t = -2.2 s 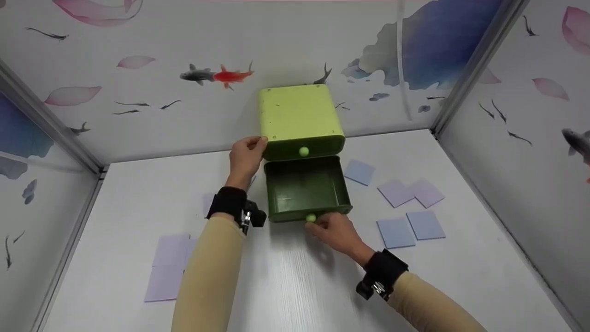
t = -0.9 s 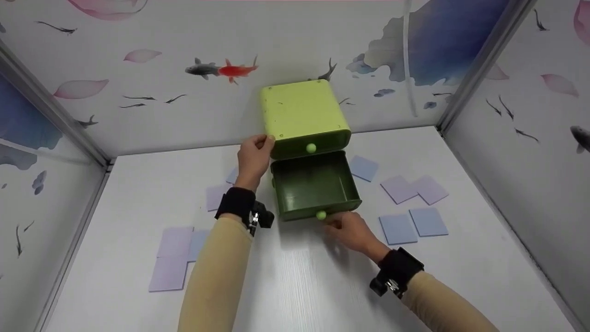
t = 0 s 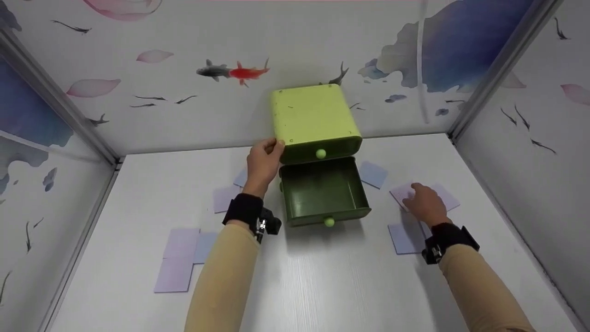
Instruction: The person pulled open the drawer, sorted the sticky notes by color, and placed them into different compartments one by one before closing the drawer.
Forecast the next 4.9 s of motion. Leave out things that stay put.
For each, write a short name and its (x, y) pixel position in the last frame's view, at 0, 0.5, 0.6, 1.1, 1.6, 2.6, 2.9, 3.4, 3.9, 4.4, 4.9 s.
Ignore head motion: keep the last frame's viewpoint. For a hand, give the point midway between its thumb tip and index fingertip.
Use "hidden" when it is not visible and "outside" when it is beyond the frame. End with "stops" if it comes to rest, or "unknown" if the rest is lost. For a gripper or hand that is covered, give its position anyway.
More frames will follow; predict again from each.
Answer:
purple sticky note pad: (406, 196) (403, 196) (401, 197) (397, 199) (394, 199) (393, 186) (389, 177) (373, 175) (348, 180) (318, 192) (305, 202)
right hand: (410, 195) (405, 201) (402, 201) (399, 205) (399, 205) (409, 177) (406, 168) (389, 164) (362, 169) (330, 183) (306, 190)

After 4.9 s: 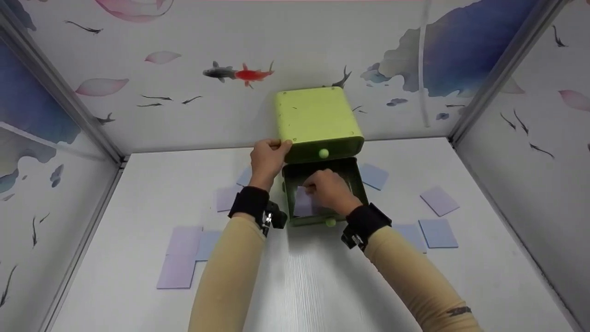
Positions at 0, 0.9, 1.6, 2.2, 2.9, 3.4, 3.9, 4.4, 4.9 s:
right hand: (308, 190) (304, 197) (307, 197) (306, 195) (328, 182) (365, 172) (397, 179) (420, 195) (430, 206)

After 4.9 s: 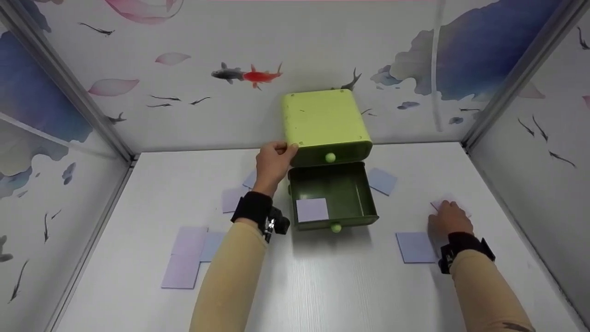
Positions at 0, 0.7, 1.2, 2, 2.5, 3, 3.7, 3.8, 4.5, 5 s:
purple sticky note pad: (449, 205) (436, 207) (434, 205) (430, 210) (427, 206) (421, 209) (418, 212) (418, 212) (402, 192) (388, 187)
right hand: (440, 214) (435, 211) (437, 209) (438, 205) (435, 196) (427, 197) (422, 198) (423, 198) (406, 177) (390, 170)

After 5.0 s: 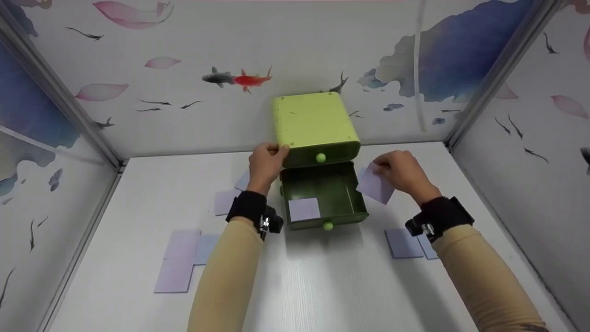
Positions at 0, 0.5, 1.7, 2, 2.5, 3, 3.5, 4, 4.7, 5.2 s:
purple sticky note pad: (376, 184) (351, 187) (333, 204) stops
left hand: (289, 148) (289, 148) (289, 148) (289, 148) (289, 148) (290, 148) (289, 148) (289, 148) (289, 147) (273, 170)
right hand: (378, 169) (348, 172) (330, 197) (331, 200) (333, 197) (352, 183) (375, 154) (362, 145) (358, 141) (358, 140)

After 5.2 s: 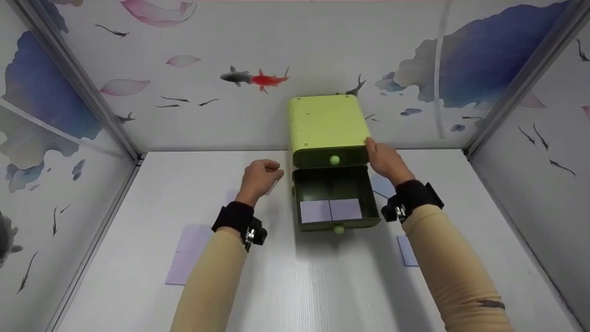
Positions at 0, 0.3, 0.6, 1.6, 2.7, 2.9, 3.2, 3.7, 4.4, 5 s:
purple sticky note pad: (232, 196) (232, 196) (232, 196) (243, 197) (247, 208) (249, 210) (249, 212) (250, 212) (246, 216) (253, 211)
left hand: (286, 170) (252, 196) (236, 203) (247, 203) (250, 216) (250, 217) (251, 218) (251, 215) (242, 206) (252, 198)

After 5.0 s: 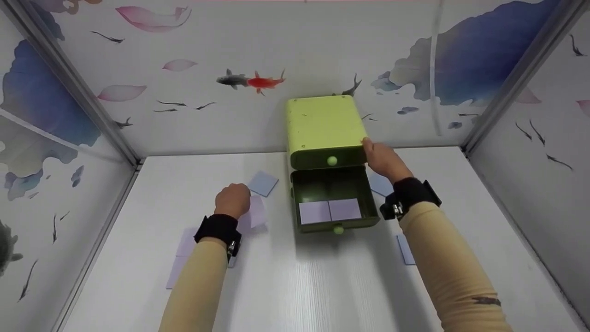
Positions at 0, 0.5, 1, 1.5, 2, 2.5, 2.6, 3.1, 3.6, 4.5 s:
purple sticky note pad: (252, 213) (271, 203) (301, 198) (316, 201) (318, 209) stops
left hand: (251, 200) (270, 188) (300, 185) (317, 189) (315, 200) (314, 202) (314, 202) (315, 200) (316, 195) (273, 200)

